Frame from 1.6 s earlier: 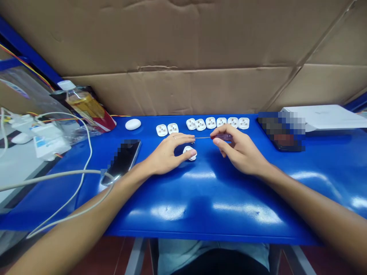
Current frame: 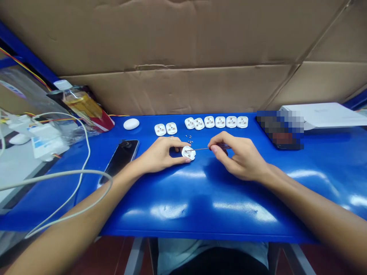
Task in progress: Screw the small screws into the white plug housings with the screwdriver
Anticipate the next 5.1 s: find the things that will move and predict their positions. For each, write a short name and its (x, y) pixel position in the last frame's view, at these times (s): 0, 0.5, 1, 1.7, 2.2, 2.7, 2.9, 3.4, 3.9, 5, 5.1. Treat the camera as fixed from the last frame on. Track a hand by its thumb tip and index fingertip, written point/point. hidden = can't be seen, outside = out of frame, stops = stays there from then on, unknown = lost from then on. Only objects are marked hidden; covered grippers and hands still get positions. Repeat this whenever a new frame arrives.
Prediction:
right hand: (213, 149)/(210, 150) (210, 145)/(207, 146) (213, 149)/(209, 148) (213, 147)/(208, 142) (215, 144)/(211, 142) (215, 148)/(209, 141) (213, 145)/(211, 138) (215, 148)/(209, 145) stops

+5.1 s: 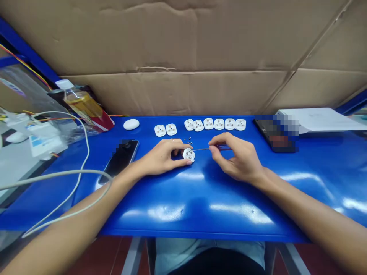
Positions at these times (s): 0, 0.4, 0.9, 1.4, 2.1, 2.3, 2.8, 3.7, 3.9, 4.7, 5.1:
small red-handled screwdriver: (210, 148) (212, 138) (211, 139) (215, 139) (210, 152) stops
left hand: (194, 164)/(195, 152) (193, 158)/(194, 144) (194, 150)/(197, 141) (193, 152)/(193, 141) (194, 163)/(194, 149) stops
right hand: (212, 149)/(209, 147) (215, 138)/(213, 135) (213, 140)/(211, 138) (219, 138)/(220, 139) (213, 152)/(211, 152) (209, 153)/(206, 151) (207, 157)/(203, 150) (208, 155)/(205, 147) (211, 153)/(206, 150) (212, 151)/(209, 149) (211, 152)/(209, 149)

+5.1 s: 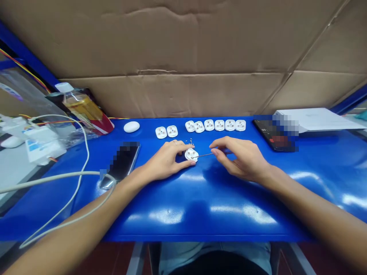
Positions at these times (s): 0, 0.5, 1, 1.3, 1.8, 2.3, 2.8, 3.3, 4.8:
small red-handled screwdriver: (212, 154) (214, 153) (214, 154) (213, 153) (213, 153) (214, 153) (214, 153) (215, 156) (211, 142)
right hand: (214, 152)/(212, 149) (215, 155)/(211, 151) (217, 157)/(215, 158) (214, 156)/(211, 153) (215, 154)/(211, 151) (216, 155)/(210, 151) (217, 156)/(210, 152) (210, 159)/(211, 152) (214, 143)/(209, 142)

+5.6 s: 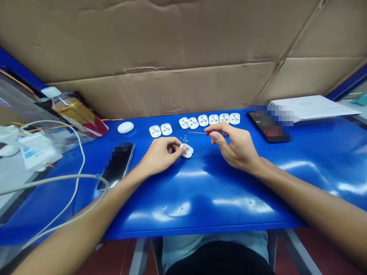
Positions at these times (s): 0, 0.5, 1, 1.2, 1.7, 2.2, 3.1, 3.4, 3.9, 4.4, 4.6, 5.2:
small red-handled screwdriver: (208, 133) (209, 131) (208, 133) (206, 133) (207, 135) (211, 145) (210, 147) (210, 147) (211, 147) (210, 147) stops
white plug housing: (186, 150) (180, 138) (175, 128) stops
white plug housing: (184, 122) (184, 122) (184, 122) (183, 123) (186, 148) (188, 156) stops
right hand: (210, 133)/(205, 132) (212, 133)/(206, 131) (210, 134)/(206, 133) (210, 134)/(206, 133) (209, 135)/(209, 136) (211, 139)/(216, 142) (211, 142)/(214, 144) (209, 143)/(210, 144) (208, 149)/(199, 145) (208, 150)/(202, 146) (205, 150)/(204, 146) (207, 152)/(201, 149)

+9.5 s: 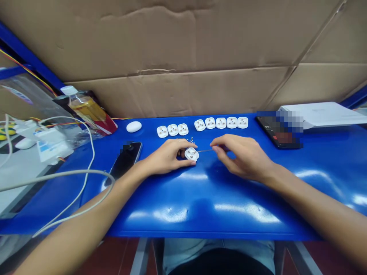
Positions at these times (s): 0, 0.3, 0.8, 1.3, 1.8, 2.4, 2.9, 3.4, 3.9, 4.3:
small red-handled screwdriver: (216, 149) (216, 149) (215, 149) (215, 140) (213, 140) (217, 147) (212, 154) stops
left hand: (198, 164)/(199, 149) (198, 164)/(199, 150) (196, 163)/(198, 149) (197, 154)/(197, 144) (199, 156)/(199, 142) (195, 166)/(195, 150) (195, 164)/(195, 152) stops
right hand: (216, 150)/(212, 148) (215, 152)/(212, 147) (218, 154)/(211, 152) (219, 145)/(213, 142) (214, 145)/(207, 143) (220, 148)/(217, 147) (215, 156)/(210, 156) (215, 157)/(210, 156) (215, 156)/(210, 155) (213, 152)/(208, 151)

